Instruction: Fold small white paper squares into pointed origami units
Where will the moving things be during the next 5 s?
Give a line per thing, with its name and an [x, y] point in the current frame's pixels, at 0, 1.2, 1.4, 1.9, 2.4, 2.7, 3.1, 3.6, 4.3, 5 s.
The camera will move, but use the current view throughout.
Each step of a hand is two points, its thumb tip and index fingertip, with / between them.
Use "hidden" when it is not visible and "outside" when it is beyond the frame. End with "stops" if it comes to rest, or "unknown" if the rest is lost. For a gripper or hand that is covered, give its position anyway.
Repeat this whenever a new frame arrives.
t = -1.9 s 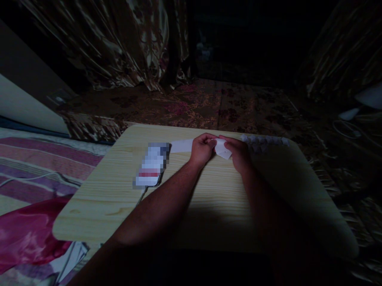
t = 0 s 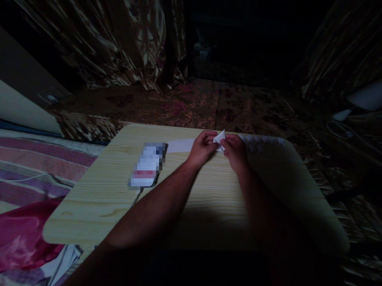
small folded white paper: [220, 140] [216, 147] [217, 147] [218, 149] [218, 147] [219, 146] stops
left hand: [219, 146]/[216, 135] [216, 146]/[216, 141] [217, 147]/[217, 141] [219, 146]/[217, 143] [218, 143]/[216, 141] [218, 143]/[215, 140] stops
right hand: [220, 139]/[224, 137] [219, 143]/[221, 144] [220, 143]/[222, 144] [220, 144]/[222, 145] [218, 144]/[222, 139] [218, 143]/[221, 145] [219, 143]/[224, 148] [223, 140]/[226, 144] [223, 141]/[223, 143] [221, 141]/[222, 145]

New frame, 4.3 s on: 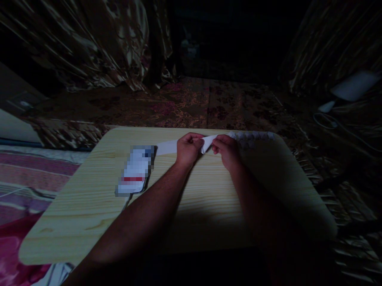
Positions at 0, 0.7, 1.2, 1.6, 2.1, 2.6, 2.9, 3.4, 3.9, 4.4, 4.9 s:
right hand: [212, 140]/[213, 141] [211, 140]/[212, 143] [209, 141]/[211, 143] [210, 141]/[215, 145] [215, 137]/[219, 141] [212, 137]/[214, 141] [211, 139]/[214, 146] [207, 140]/[210, 147] [206, 142]/[209, 149] [206, 145]/[208, 150] [205, 146]/[207, 151]

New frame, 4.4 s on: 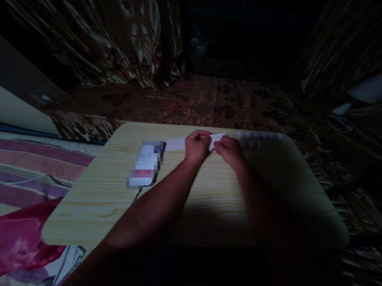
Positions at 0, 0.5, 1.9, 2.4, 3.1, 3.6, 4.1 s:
small folded white paper: [215, 140] [215, 139] [212, 135] [214, 134] [210, 135] [209, 136] [208, 143]
left hand: [212, 137]/[210, 134] [211, 137]/[209, 134] [209, 134]/[205, 132] [210, 135]/[205, 133] [217, 143]/[214, 141] [215, 140]/[212, 141] [213, 137]/[209, 138]

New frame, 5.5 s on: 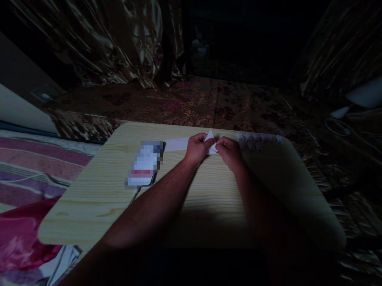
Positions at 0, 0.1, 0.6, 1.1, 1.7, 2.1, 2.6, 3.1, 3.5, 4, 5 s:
left hand: [216, 139]/[211, 143] [215, 138]/[210, 142] [216, 138]/[211, 142] [218, 143]/[215, 137] [214, 142]/[216, 137] [213, 141]/[213, 139] [214, 141]/[213, 140] [212, 137]/[208, 132] [216, 141]/[212, 135] [215, 140]/[215, 136] [214, 138]/[212, 138]
right hand: [217, 146]/[217, 148] [217, 147]/[217, 149] [212, 145]/[215, 146] [217, 140]/[219, 144] [218, 142]/[217, 141] [219, 144]/[215, 142] [220, 145]/[216, 144] [215, 143]/[217, 139] [216, 142]/[216, 143] [217, 139]/[218, 142] [217, 141]/[218, 140]

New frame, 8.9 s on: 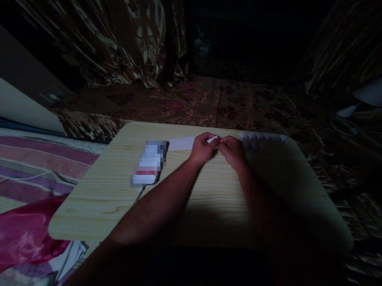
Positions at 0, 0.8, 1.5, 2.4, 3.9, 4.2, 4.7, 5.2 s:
left hand: [220, 139]/[217, 142] [211, 134]/[209, 136] [223, 144]/[218, 141] [221, 141]/[217, 142] [221, 146]/[219, 147] stops

